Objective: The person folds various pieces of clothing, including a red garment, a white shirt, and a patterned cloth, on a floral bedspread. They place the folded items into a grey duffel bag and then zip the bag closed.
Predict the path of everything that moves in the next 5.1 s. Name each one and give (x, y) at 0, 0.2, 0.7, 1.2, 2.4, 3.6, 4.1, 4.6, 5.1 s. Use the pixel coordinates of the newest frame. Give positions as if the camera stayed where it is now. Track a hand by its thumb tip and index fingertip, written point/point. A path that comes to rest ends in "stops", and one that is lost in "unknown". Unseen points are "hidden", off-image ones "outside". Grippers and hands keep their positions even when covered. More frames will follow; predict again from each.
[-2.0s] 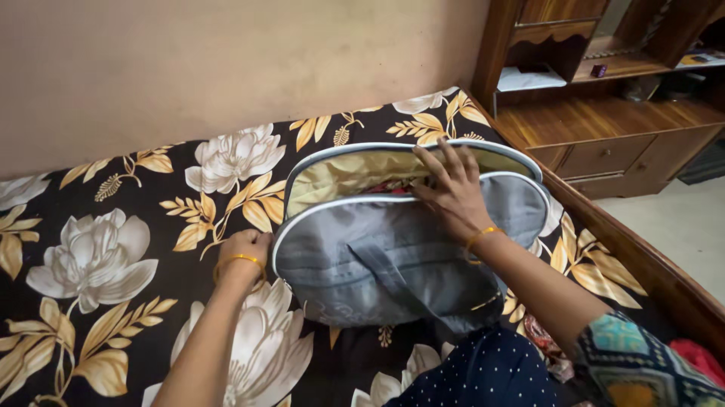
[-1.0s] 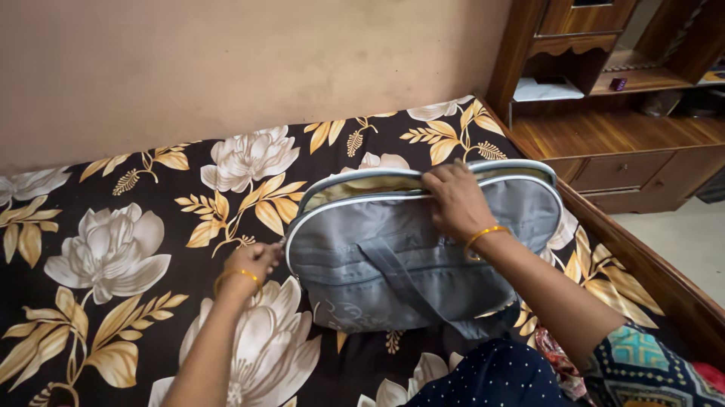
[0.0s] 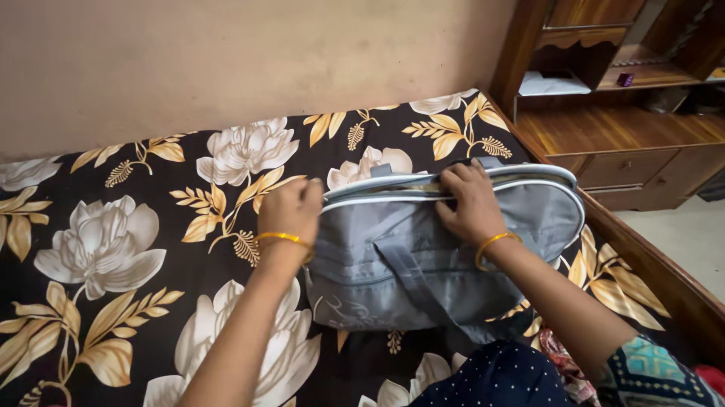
grey duffel bag: (433, 249) (437, 250) (444, 250) (446, 248) (429, 242) (430, 249) (427, 252) (426, 253) (418, 244)
left hand: (314, 181)/(310, 200) (325, 176)/(315, 195) (319, 178)/(313, 189) (324, 215)/(317, 188) (312, 197)/(306, 190) (395, 208)/(384, 174) (385, 206)/(377, 186) (369, 198)/(373, 186) (362, 186)/(362, 178)
right hand: (439, 202)/(443, 185) (437, 206)/(441, 185) (328, 216)/(329, 190) (320, 201)/(325, 198) (404, 169)/(413, 172) (436, 178)/(440, 175) (399, 184)/(404, 182) (390, 200)/(387, 191) (404, 203)/(391, 190)

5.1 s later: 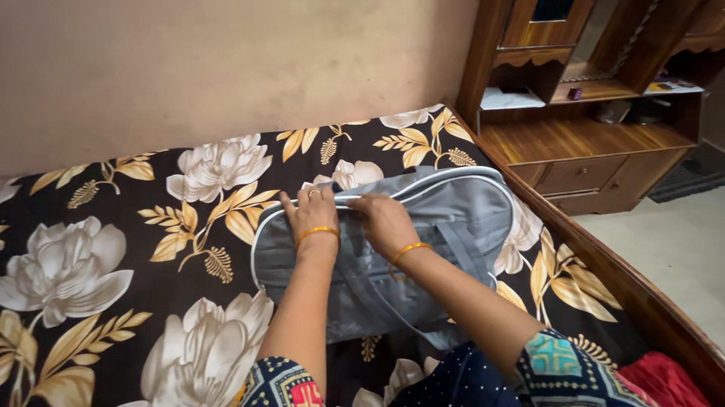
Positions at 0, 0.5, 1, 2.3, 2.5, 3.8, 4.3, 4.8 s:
grey duffel bag: (382, 254) (375, 245) (370, 243) (364, 249) (367, 249) (370, 257) stops
left hand: (325, 200)/(325, 193) (321, 198)/(308, 189) (301, 204)/(290, 200) (310, 209)/(292, 202) (313, 210)/(295, 203) (316, 219)/(302, 204) (318, 220)/(305, 209) (320, 221)/(305, 210)
right hand: (364, 215)/(351, 203) (365, 228)/(343, 195) (326, 190)/(322, 189) (345, 189)/(351, 187) (347, 192)/(354, 190) (371, 193)/(387, 193) (382, 186)/(398, 185) (397, 183)/(413, 180)

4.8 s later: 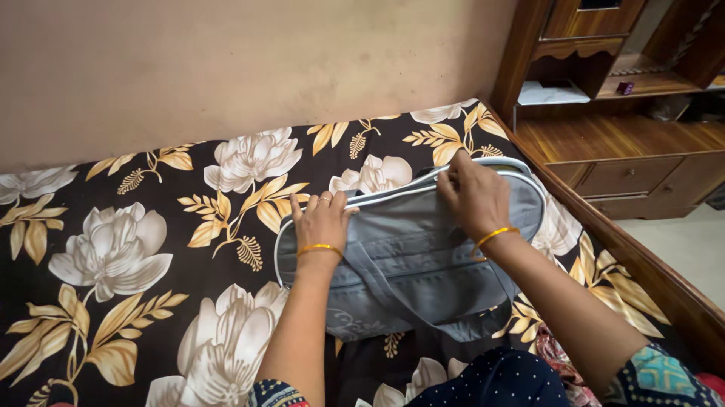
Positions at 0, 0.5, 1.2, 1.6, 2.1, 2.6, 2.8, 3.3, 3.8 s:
left hand: (355, 209)/(341, 198) (354, 210)/(340, 201) (386, 211)/(357, 187) (414, 204)/(402, 197) stops
right hand: (438, 173)/(456, 172) (453, 170)/(470, 168) (451, 179)/(469, 176) (458, 184)/(468, 177) (475, 178)/(480, 168) (494, 173)/(499, 164) (498, 172)/(508, 163) (516, 173)/(523, 163) (526, 176)/(535, 167)

